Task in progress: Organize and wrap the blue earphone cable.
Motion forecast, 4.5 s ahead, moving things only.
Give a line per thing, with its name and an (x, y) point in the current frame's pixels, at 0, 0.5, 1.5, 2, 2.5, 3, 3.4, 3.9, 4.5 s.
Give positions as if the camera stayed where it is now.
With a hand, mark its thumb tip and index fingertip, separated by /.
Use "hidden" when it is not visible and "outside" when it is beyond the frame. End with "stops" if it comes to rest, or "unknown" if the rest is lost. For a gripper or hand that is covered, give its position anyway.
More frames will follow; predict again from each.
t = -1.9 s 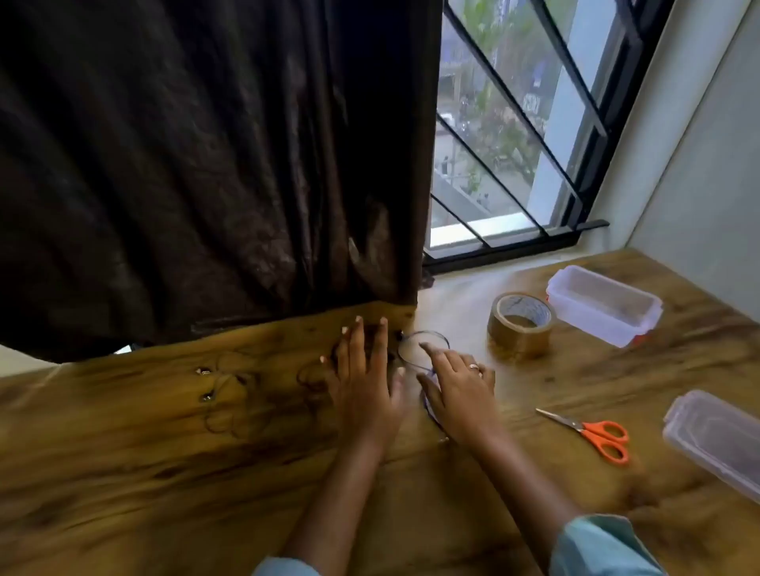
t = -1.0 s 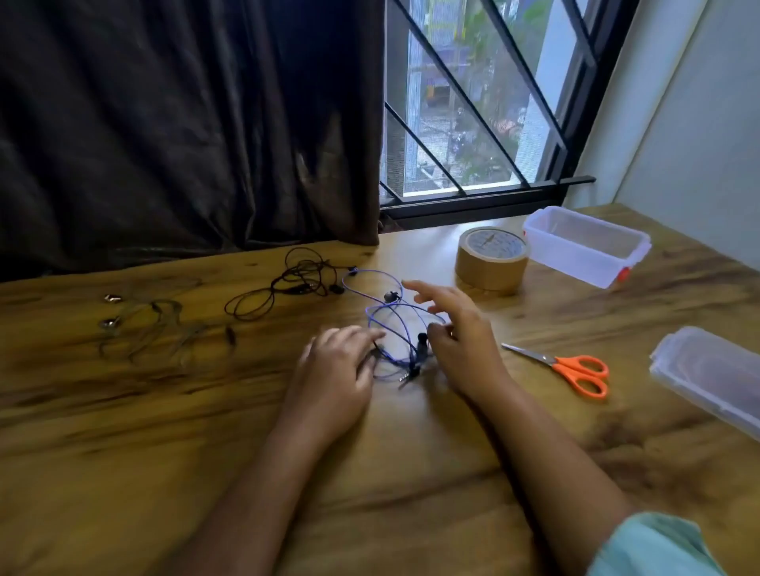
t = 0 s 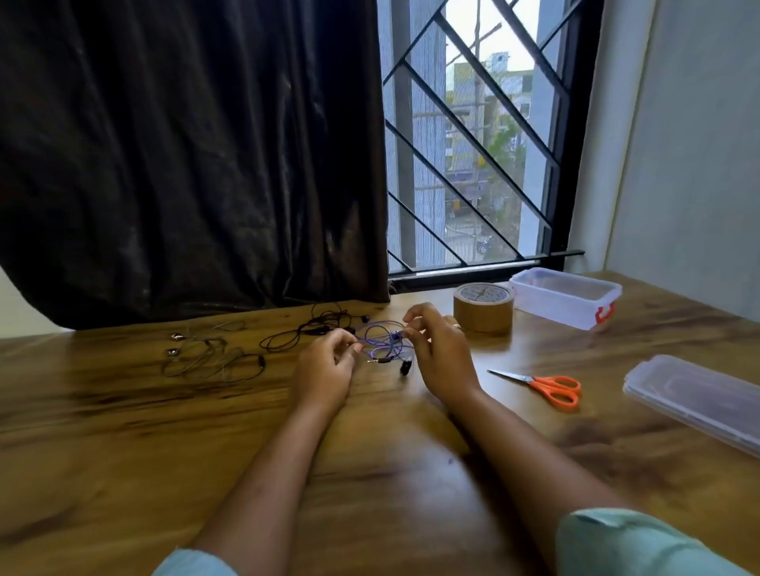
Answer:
blue earphone cable: (384, 342) (387, 348) (392, 356) (382, 335) (359, 331) (361, 341) (373, 343) (380, 355) (378, 364)
left hand: (358, 344)/(359, 352) (382, 332)/(384, 336) (268, 333)/(274, 315) (347, 316)/(351, 323) (321, 314)/(312, 324) (329, 298)/(353, 305) (359, 314)/(369, 312) (379, 338)/(374, 319) (345, 304)/(370, 321)
right hand: (413, 329)/(404, 322) (415, 301)/(405, 301) (447, 289)/(445, 277) (448, 272)/(448, 255) (415, 366)/(425, 370) (403, 374)/(413, 335) (368, 341)/(375, 324) (387, 330)/(380, 292) (372, 338)/(394, 339)

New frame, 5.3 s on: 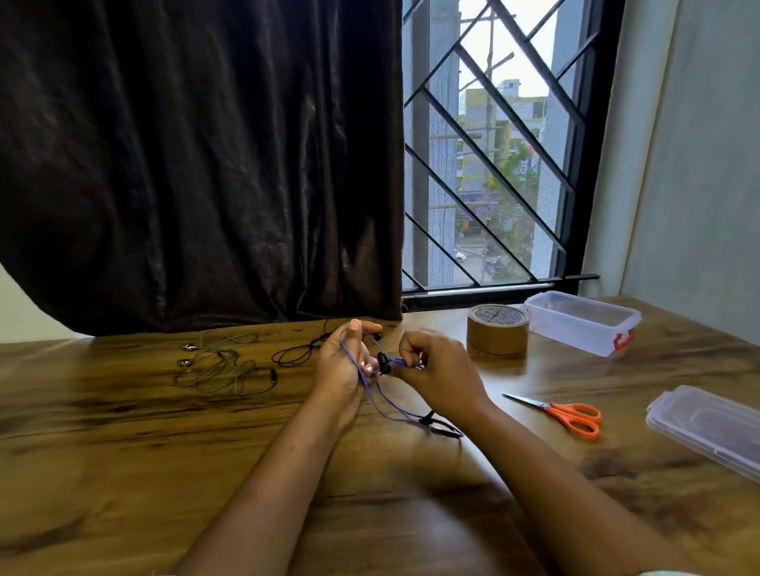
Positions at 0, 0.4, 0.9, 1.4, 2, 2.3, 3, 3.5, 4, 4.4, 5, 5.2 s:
blue earphone cable: (386, 378) (383, 386) (376, 385) (378, 355) (379, 372) (381, 368) (384, 365) (379, 382) (366, 386) (358, 396) (363, 415) (353, 420)
left hand: (356, 319)/(381, 330) (343, 331)/(355, 333) (332, 331)/(345, 333) (322, 332)/(336, 335) (313, 315)/(360, 328) (324, 317)/(369, 332) (315, 317)/(368, 341) (287, 320)/(340, 346) (279, 309)/(323, 338) (290, 306)/(328, 340) (296, 302)/(332, 325) (334, 308)/(342, 326)
right hand: (386, 370)/(416, 367) (396, 354)/(384, 349) (403, 359)/(399, 361) (451, 306)/(452, 328) (434, 309)/(386, 342) (415, 382)/(397, 358) (451, 298)/(402, 319) (445, 329)/(428, 327) (454, 378)/(419, 326) (378, 406)/(376, 405) (364, 360)/(362, 374) (326, 404)/(344, 405)

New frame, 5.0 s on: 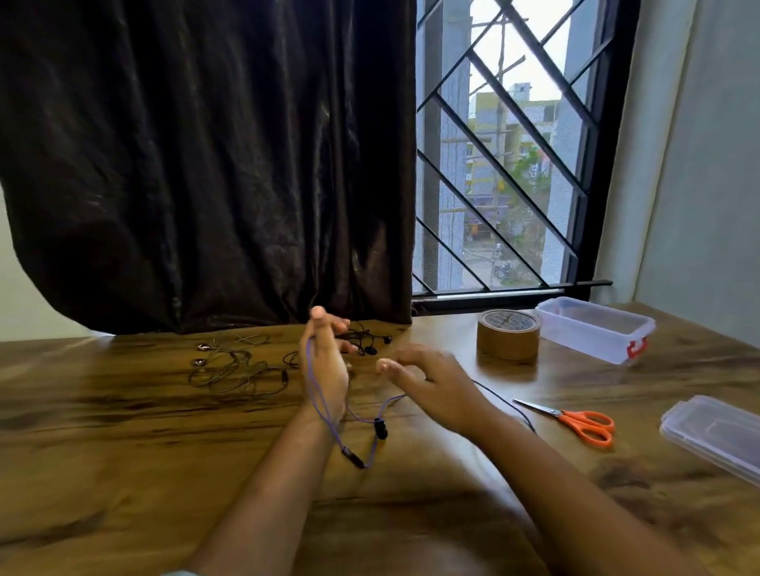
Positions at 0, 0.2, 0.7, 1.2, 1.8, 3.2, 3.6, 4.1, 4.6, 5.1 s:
blue earphone cable: (374, 418) (365, 422) (372, 421) (353, 415) (398, 421) (429, 374) (438, 387) (436, 389) (424, 394) (418, 400)
left hand: (310, 305)/(344, 328) (347, 311)/(354, 329) (319, 304)/(351, 334) (336, 311)/(348, 317) (391, 344)/(409, 326) (326, 319)/(309, 329) (411, 362)/(416, 353) (412, 347)/(411, 353) (400, 331)/(395, 346) (401, 327)/(400, 349)
right hand: (376, 363)/(374, 377) (339, 406)/(356, 408) (385, 414)/(378, 404) (370, 423)/(365, 411) (391, 344)/(384, 375) (494, 310)/(479, 322) (450, 305)/(433, 318) (460, 301)/(439, 291) (409, 347)/(390, 354) (401, 368)/(404, 363)

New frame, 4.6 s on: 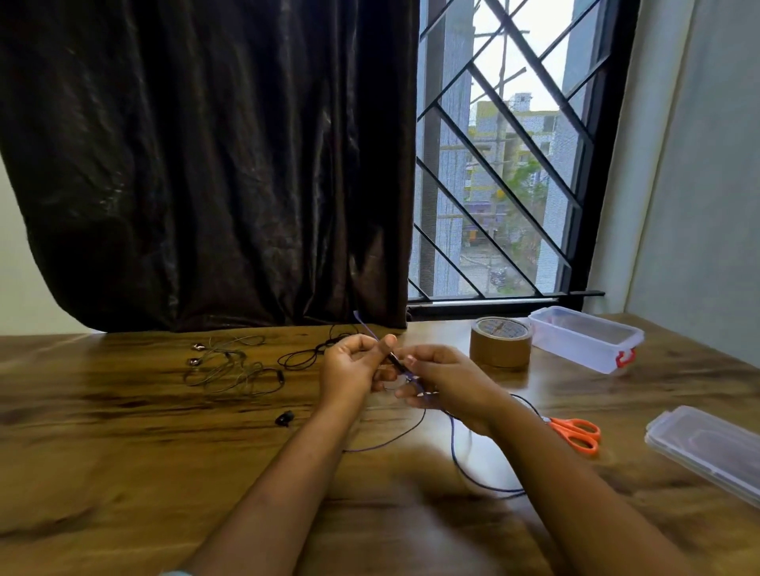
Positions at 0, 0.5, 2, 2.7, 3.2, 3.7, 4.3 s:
blue earphone cable: (416, 398) (409, 404) (415, 380) (411, 385) (402, 384) (410, 391) (432, 401)
left hand: (393, 336)/(388, 350) (394, 332)/(393, 353) (389, 332)/(386, 362) (346, 314)/(361, 295) (303, 340)/(312, 328) (330, 397)/(334, 399) (386, 339)/(389, 295)
right hand: (402, 352)/(383, 358) (393, 372)/(397, 367) (467, 316)/(464, 326) (461, 327)/(455, 320) (400, 358)/(402, 369) (488, 318)/(490, 324) (449, 318)/(443, 319)

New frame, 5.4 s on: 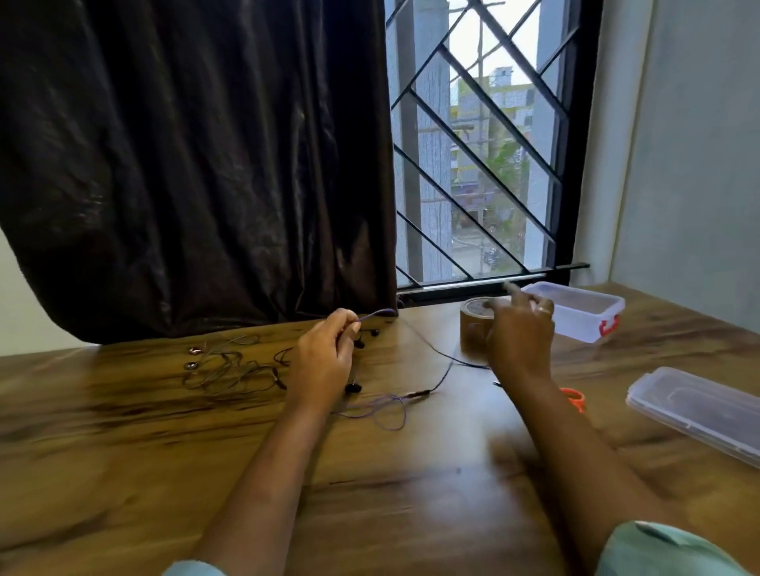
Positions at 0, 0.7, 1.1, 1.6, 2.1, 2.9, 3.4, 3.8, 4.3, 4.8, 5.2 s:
blue earphone cable: (410, 374) (429, 387) (427, 395) (431, 417) (422, 416) (386, 414) (422, 414) (404, 411) (378, 398) (410, 394) (394, 395)
left hand: (354, 323)/(360, 329) (387, 328)/(376, 347) (385, 337)/(379, 353) (387, 349)/(389, 349) (398, 366)/(419, 345) (347, 332)/(333, 299) (398, 346)/(428, 353) (383, 318)/(411, 312) (358, 320)/(353, 298) (400, 356)/(430, 359) (384, 314)/(410, 303)
right hand: (503, 327)/(492, 308) (495, 302)/(482, 294) (448, 341)/(444, 286) (406, 341)/(406, 343) (416, 334)/(416, 336) (374, 375)/(381, 384) (409, 329)/(415, 319) (399, 345)/(390, 338) (390, 379)/(390, 382) (420, 328)/(421, 328) (398, 369)/(382, 364)

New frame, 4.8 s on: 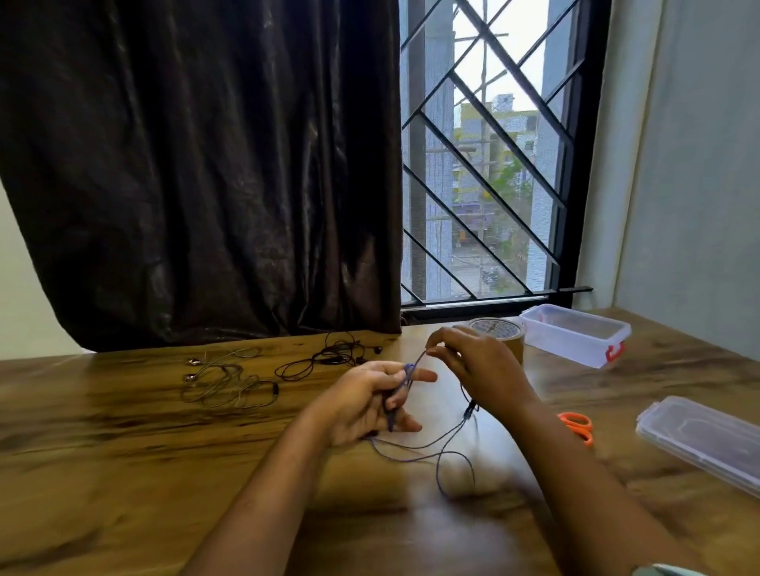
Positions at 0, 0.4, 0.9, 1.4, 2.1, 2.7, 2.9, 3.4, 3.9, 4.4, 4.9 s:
blue earphone cable: (416, 416) (400, 416) (372, 397) (422, 390) (352, 377) (409, 380) (389, 356) (339, 358) (346, 362) (389, 356) (347, 351)
left hand: (407, 375)/(437, 380) (392, 333)/(418, 322) (357, 341)/(342, 297) (426, 360)/(454, 386) (351, 331)/(329, 303) (405, 345)/(440, 359) (383, 325)/(409, 313) (306, 318)/(296, 298) (306, 317)/(301, 296) (385, 327)/(410, 312) (348, 327)/(335, 300)
right hand: (427, 348)/(428, 348) (403, 389)/(386, 383) (383, 386)/(381, 386) (466, 344)/(442, 325) (371, 397)/(378, 407) (422, 341)/(423, 345) (402, 373)/(406, 382) (403, 373)/(403, 387) (435, 398)/(424, 378) (407, 373)/(391, 371) (367, 394)/(375, 404)

